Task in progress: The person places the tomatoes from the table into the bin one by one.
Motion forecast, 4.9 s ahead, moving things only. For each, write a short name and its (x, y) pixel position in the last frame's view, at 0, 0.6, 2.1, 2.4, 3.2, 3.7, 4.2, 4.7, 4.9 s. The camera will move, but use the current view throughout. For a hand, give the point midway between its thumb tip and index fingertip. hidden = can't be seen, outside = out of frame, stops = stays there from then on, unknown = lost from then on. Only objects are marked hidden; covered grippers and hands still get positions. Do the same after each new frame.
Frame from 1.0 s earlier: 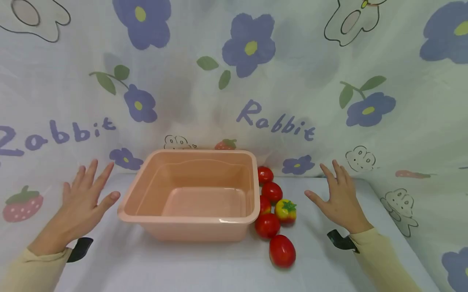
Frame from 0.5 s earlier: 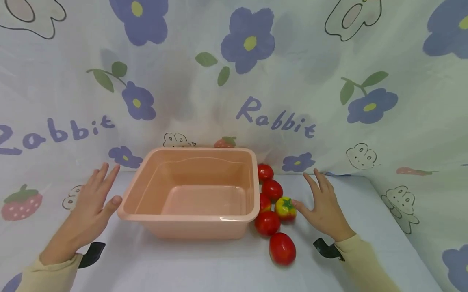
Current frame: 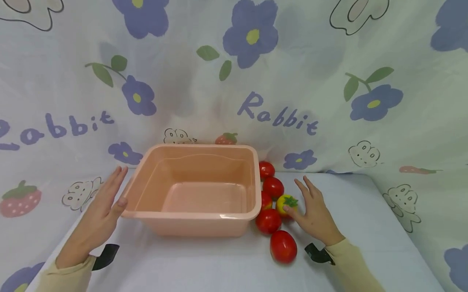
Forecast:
red tomato with yellow top: (287, 206) (287, 206) (288, 191) (286, 187) (276, 179) (261, 179) (247, 182) (235, 189) (234, 190)
left hand: (116, 182) (122, 186) (129, 190) stops
right hand: (283, 196) (280, 201) (278, 190) (277, 185) (268, 179) (252, 177) (237, 182) (224, 190) (223, 191)

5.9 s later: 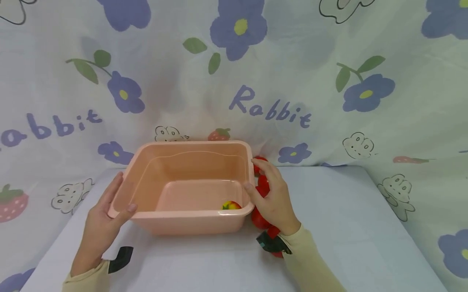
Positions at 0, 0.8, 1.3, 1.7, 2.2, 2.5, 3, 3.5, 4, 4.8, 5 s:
red tomato: (264, 182) (264, 182) (264, 182) (264, 182) (264, 182) (264, 182) (268, 184) (269, 182) (271, 178) (272, 169) (271, 167)
right hand: (240, 174) (259, 166) (265, 167) (266, 171) (265, 176) (264, 179) (262, 182) (264, 179) (265, 177) (267, 167) (267, 166)

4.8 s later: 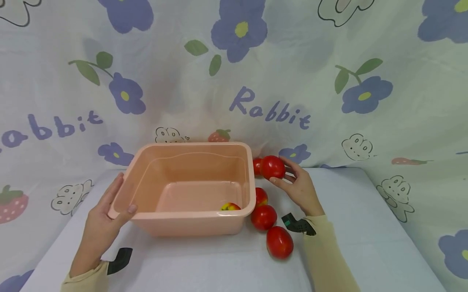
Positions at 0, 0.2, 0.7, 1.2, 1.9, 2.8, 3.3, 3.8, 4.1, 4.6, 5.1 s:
red tomato: (273, 168) (272, 167) (267, 167) (257, 170) (238, 181) (227, 193) (171, 205) stops
right hand: (267, 168) (267, 167) (263, 167) (252, 171) (233, 182) (221, 193) (238, 183) (247, 175) (254, 168) (257, 161) (254, 160)

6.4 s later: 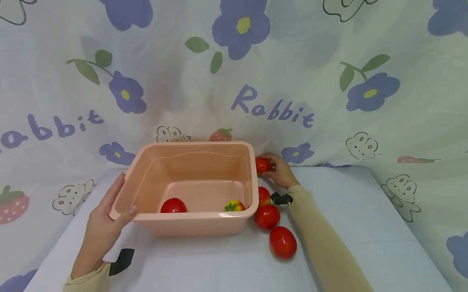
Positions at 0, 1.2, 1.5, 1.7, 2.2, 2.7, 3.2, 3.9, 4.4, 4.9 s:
red tomato: (263, 165) (268, 159) (269, 158) (271, 158) (272, 154) (266, 155) (254, 162) (231, 179) (227, 188) (207, 185)
right hand: (254, 166) (264, 159) (265, 159) (267, 158) (269, 155) (263, 156) (250, 164) (227, 182) (220, 189) (235, 177)

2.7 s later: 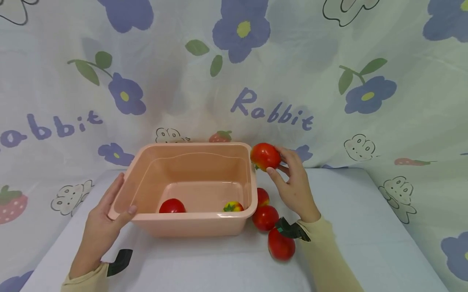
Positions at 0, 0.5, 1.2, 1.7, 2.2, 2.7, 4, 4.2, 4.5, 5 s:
red tomato: (265, 157) (254, 163) (231, 181) (226, 189) (207, 187) stops
right hand: (262, 159) (250, 166) (227, 184) (220, 191) (235, 179) (255, 167) (250, 184) (249, 188) (248, 193) (248, 195)

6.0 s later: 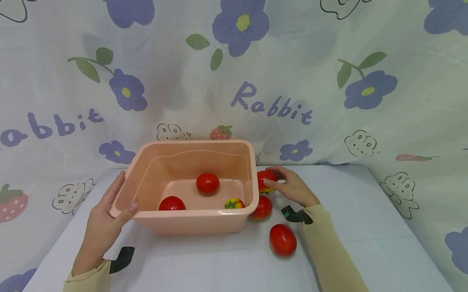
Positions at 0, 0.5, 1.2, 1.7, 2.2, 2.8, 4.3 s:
red tomato: (266, 181) (268, 176) (271, 167) (271, 162) (264, 164) (250, 173) (234, 202)
right hand: (257, 177) (260, 171) (266, 161) (267, 158) (260, 162) (245, 170) (227, 184)

